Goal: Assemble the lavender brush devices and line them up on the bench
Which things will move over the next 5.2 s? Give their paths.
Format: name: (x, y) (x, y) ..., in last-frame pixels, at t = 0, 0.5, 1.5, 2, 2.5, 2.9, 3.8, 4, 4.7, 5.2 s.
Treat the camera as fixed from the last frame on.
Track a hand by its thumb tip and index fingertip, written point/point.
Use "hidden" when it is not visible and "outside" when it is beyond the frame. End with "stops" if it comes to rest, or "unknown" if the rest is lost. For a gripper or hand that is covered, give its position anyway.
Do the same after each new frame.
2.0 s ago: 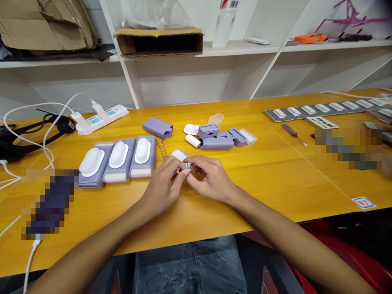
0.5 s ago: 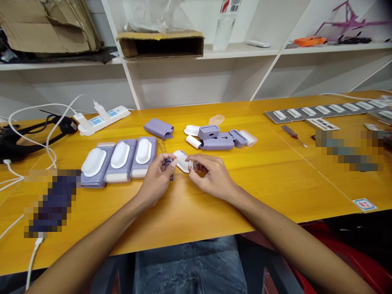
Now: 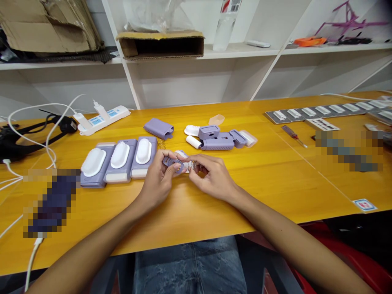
small flat lavender plastic plate: (173, 165) (182, 166) (184, 165) (179, 165) (183, 167) (184, 165) (182, 166) (181, 165) (179, 164) (177, 163)
left hand: (181, 163)/(176, 160) (184, 172)/(191, 154) (191, 174)/(186, 165) (190, 170)/(183, 163) (195, 178)/(184, 164) (190, 172)/(189, 157) (189, 169)/(192, 155) (190, 169)/(189, 155) (189, 166)/(187, 154) (186, 165)/(185, 153)
right hand: (192, 170)/(183, 162) (190, 173)/(183, 166) (188, 175)/(184, 167) (189, 175)/(183, 163) (187, 178)/(187, 172) (189, 176)/(188, 172) (188, 175)/(188, 169) (188, 175)/(187, 168) (185, 171)/(183, 162) (187, 173)/(184, 161)

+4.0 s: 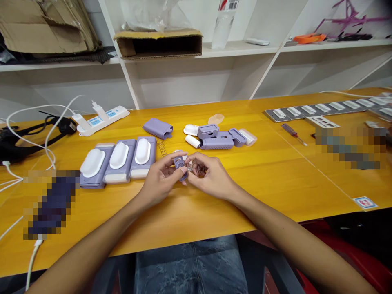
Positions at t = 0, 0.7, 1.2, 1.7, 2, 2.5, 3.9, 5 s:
left hand: (189, 169)/(188, 155) (188, 166)/(186, 154) (185, 165)/(184, 152) (186, 165)/(184, 153) (186, 166)/(184, 154) (186, 166)/(184, 154) (188, 176)/(189, 146) (190, 176)/(190, 151)
right hand: (187, 175)/(186, 167) (184, 171)/(182, 162) (186, 173)/(182, 161) (185, 173)/(182, 163) (185, 175)/(185, 162) (186, 176)/(186, 170) (191, 174)/(191, 175) (190, 177)/(190, 176)

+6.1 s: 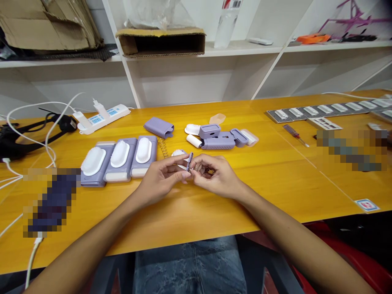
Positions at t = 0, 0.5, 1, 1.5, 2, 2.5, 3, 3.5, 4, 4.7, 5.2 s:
left hand: (191, 174)/(193, 156) (191, 175)/(198, 176) (190, 175)/(200, 164) (186, 173)/(198, 164) (183, 170)/(189, 164) (185, 170)/(186, 168) (187, 172)/(190, 169) (185, 171)/(194, 167) (185, 172)/(192, 168) (182, 171)/(187, 166) (185, 171)/(192, 158)
right hand: (191, 173)/(192, 173) (189, 174)/(191, 173) (189, 170)/(191, 168) (187, 170)/(188, 167) (184, 170)/(185, 169) (185, 170)/(183, 168) (186, 168)/(187, 166) (187, 163)/(190, 164) (187, 163)/(190, 164) (185, 164)/(189, 167) (188, 161)/(191, 162)

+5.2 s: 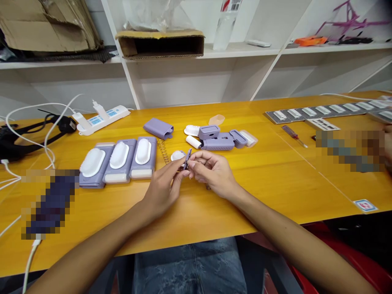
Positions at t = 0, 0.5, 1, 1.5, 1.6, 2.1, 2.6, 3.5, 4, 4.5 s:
left hand: (185, 172)/(192, 159) (186, 172)/(192, 170) (186, 172)/(190, 173) (186, 173)/(190, 179) (186, 173)/(190, 179) (184, 172)/(189, 177) (184, 172)/(189, 175) (183, 172)/(189, 171) stops
right hand: (187, 162)/(190, 163) (187, 163)/(189, 163) (186, 165)/(187, 165) (185, 168)/(186, 167) (186, 168)/(186, 168) (184, 170)/(185, 169) stops

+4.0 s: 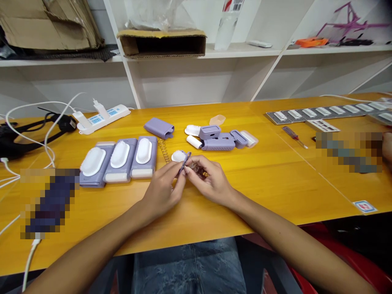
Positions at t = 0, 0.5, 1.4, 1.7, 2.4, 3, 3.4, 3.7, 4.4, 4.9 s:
small flat lavender plastic plate: (184, 163) (185, 165) (185, 164) (184, 164) (184, 164) (185, 164) (188, 161) (188, 162) (189, 160) (192, 159)
left hand: (184, 172)/(192, 172) (184, 173)/(191, 172) (184, 173)/(190, 173) (184, 173)/(191, 172) (183, 173)/(190, 173) (184, 175)/(193, 170) (186, 175)/(199, 163) (183, 174)/(199, 164) (176, 176)/(193, 157) (179, 175)/(195, 155)

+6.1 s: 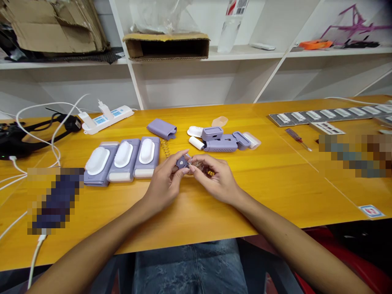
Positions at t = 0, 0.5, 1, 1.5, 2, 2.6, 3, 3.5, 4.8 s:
small flat lavender plastic plate: (182, 163) (181, 166) (180, 166) (181, 167) (180, 167) (180, 168) (181, 167) (183, 170) (182, 171)
metal mechanism with coil spring: (200, 167) (199, 171) (199, 172) (200, 172) (199, 172) (198, 174) (199, 174) (198, 175) (195, 177)
left hand: (186, 169)/(189, 151) (187, 168)/(190, 156) (187, 168)/(192, 157) (188, 170)/(192, 159) (187, 169)/(193, 158) (186, 171)/(192, 159) (186, 172)/(192, 159) (185, 176)/(196, 163) (188, 175)/(192, 171)
right hand: (191, 168)/(188, 164) (190, 173)/(188, 169) (191, 174)/(188, 170) (190, 175)/(188, 171) (190, 174)/(187, 172) (189, 175)/(186, 172) (189, 174)/(187, 171) (189, 177)/(186, 175) (191, 175)/(191, 177)

